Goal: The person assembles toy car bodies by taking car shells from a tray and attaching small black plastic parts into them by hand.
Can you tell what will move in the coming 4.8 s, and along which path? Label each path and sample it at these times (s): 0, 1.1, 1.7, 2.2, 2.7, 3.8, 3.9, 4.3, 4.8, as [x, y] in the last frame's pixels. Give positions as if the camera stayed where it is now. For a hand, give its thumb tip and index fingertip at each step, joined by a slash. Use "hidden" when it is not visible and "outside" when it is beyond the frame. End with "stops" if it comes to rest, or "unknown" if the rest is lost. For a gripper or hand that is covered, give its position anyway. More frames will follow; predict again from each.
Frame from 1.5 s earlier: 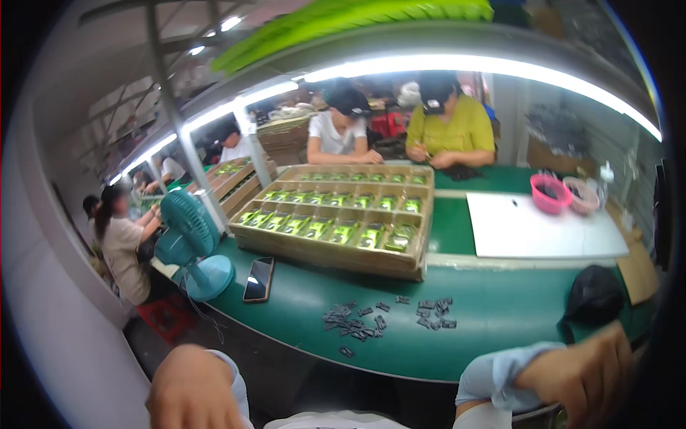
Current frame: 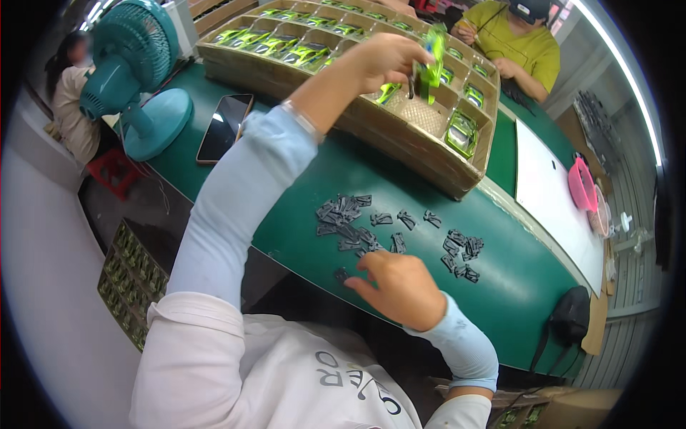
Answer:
lime green toy car shell: [431, 64] [382, 222] [385, 215] [388, 224] [390, 226] [386, 227] [386, 230] [417, 227] [389, 213]
small black plastic part: [342, 276] [390, 243] [414, 235] [403, 221] [401, 219] [386, 234] [386, 236] hidden hidden
left hand: [427, 59]/[422, 56] [378, 256]/[405, 198] [390, 257]/[404, 201] [392, 264]/[403, 211] [393, 267]/[403, 210] [387, 266]/[397, 213] [382, 268]/[397, 215] [389, 232]/[405, 215] [382, 208]/[394, 198]
right hand: [359, 284]/[369, 274] [399, 249]/[404, 235] [417, 236]/[426, 218] [414, 230]/[420, 218] [408, 229]/[414, 219] [395, 229]/[408, 232] [395, 232]/[407, 234] [404, 223]/[394, 230] [390, 227]/[371, 234]

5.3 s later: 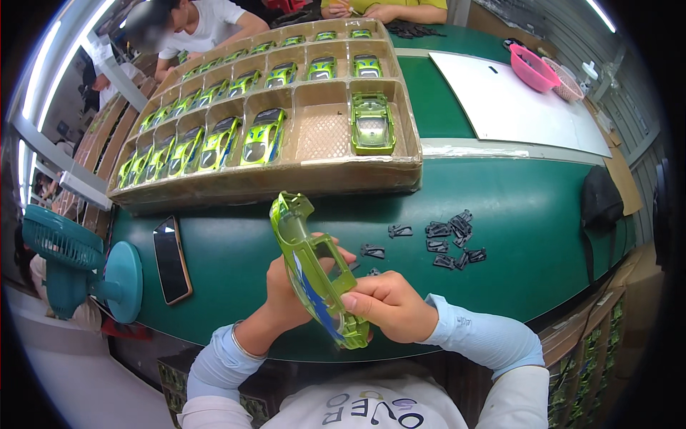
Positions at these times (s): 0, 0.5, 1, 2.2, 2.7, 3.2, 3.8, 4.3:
lime green toy car shell: [317, 272] [302, 278] [310, 294] [324, 274] [332, 305] [340, 288] [320, 261] [362, 276]
left hand: [339, 267]/[334, 247] [341, 272]/[351, 263] [346, 288]/[358, 275] [336, 263]/[353, 258] [332, 285]/[349, 266] [330, 289]/[354, 264] [304, 256]/[335, 243] [315, 257]/[342, 242]
right hand: [345, 296]/[341, 316] [348, 288]/[351, 286] [343, 297]/[359, 297] [346, 269]/[340, 284] [341, 283]/[320, 270] [349, 278]/[346, 290] [371, 241]/[349, 271] [376, 256]/[381, 240]

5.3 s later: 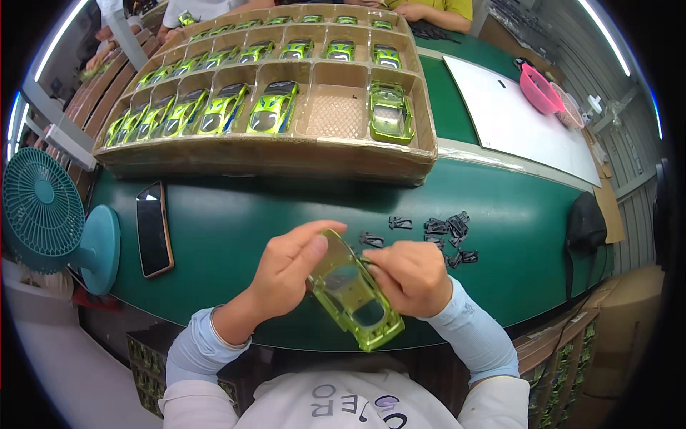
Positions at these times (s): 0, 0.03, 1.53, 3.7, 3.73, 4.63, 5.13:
lime green toy car shell: [354, 290] [355, 284] [361, 291] [337, 273] [326, 266] [344, 232] [343, 275]
small black plastic part: hidden hidden hidden hidden hidden [401, 220] [375, 279]
left hand: [321, 238]/[340, 227] [321, 236]/[341, 228] [335, 265]/[339, 254] [298, 276]/[369, 265] [283, 258]/[362, 256] [304, 234]/[333, 200] [362, 294]/[348, 234]
right hand: [375, 267]/[371, 254] [375, 265]/[371, 252] [382, 227]/[365, 235] [393, 238]/[381, 215] [391, 234]/[383, 213] [410, 222]/[402, 214] [396, 281]/[390, 269]

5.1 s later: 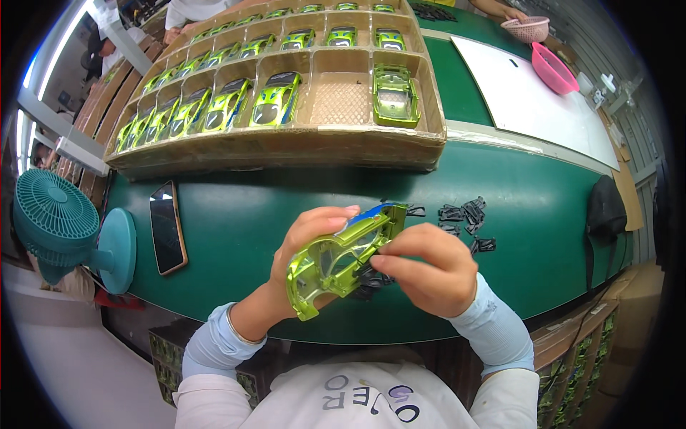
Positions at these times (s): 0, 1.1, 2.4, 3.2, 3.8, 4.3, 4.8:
lime green toy car shell: [341, 257] [350, 260] [361, 281] [364, 312] [358, 299] [350, 298] [367, 312]
small black plastic part: [372, 261] [349, 272] hidden [359, 265] [339, 257] [328, 266] [356, 278]
left hand: [362, 276]/[341, 216] [360, 279]/[359, 224] [345, 263]/[347, 249] [346, 271]/[356, 257] [343, 259]/[354, 244] [349, 265]/[352, 248] [351, 278]/[366, 265]
right hand: [395, 264]/[386, 250] [376, 289]/[362, 271] [349, 310]/[345, 230] [370, 272]/[363, 254] [372, 247]/[374, 212] [377, 245]/[370, 223] [361, 288]/[363, 271]

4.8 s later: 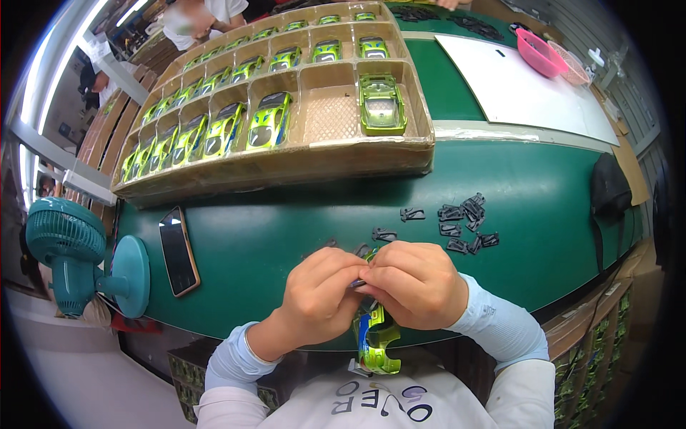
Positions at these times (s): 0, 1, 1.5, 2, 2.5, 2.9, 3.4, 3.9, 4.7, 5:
lime green toy car shell: [375, 316] [369, 289] [369, 284] [373, 278] [379, 239] [357, 210] [317, 119] stops
lime green toy car shell: [269, 121] [269, 121] [269, 121] [269, 121] [269, 121] [269, 121] [269, 121] [272, 117] [240, 263] [307, 250]
small black plastic part: hidden hidden hidden hidden hidden hidden hidden hidden [408, 184] [378, 222]
left hand: [355, 284]/[366, 270] [341, 267]/[342, 255] [344, 266]/[340, 254] [338, 260]/[336, 255] [379, 309]/[348, 210] [348, 268]/[320, 217] [318, 109]/[310, 105] [276, 115]/[262, 98] [282, 223]/[321, 177] [350, 286]/[338, 223]
right hand: [364, 293]/[363, 276] [378, 236]/[370, 233] [373, 236]/[366, 233] [378, 231]/[370, 228] [401, 196]/[393, 193] [417, 192]/[401, 159] [400, 207]/[393, 198] [389, 234]/[396, 226] [405, 195]/[409, 188] [386, 227]/[392, 218]

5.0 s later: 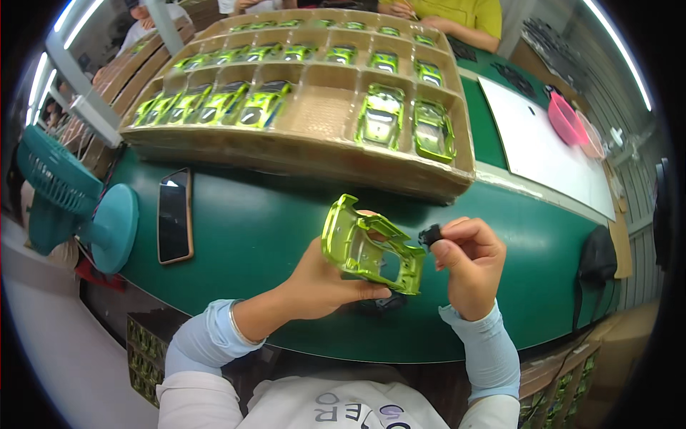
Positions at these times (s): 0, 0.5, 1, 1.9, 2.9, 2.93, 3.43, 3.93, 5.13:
lime green toy car shell: [372, 247] [382, 265] [394, 273] [428, 263] [349, 237] [344, 241] [356, 276] [369, 271] [307, 223]
small black plastic part: [430, 235] [390, 250] [384, 262] hidden hidden hidden hidden hidden hidden
left hand: [384, 296]/[387, 226] [394, 310]/[391, 246] [393, 316]/[392, 253] [377, 290]/[398, 246] [362, 235]/[374, 227] [360, 235]/[374, 226] [399, 246]/[397, 244] [398, 242]/[399, 239] [281, 202]/[310, 191]
right hand: [437, 242]/[444, 234] [398, 263]/[405, 258] [393, 256]/[412, 256] [388, 264]/[383, 272] [395, 257]/[369, 275] [390, 256]/[367, 269] [396, 257]/[388, 251] [418, 252]/[401, 256] [451, 240]/[455, 231]

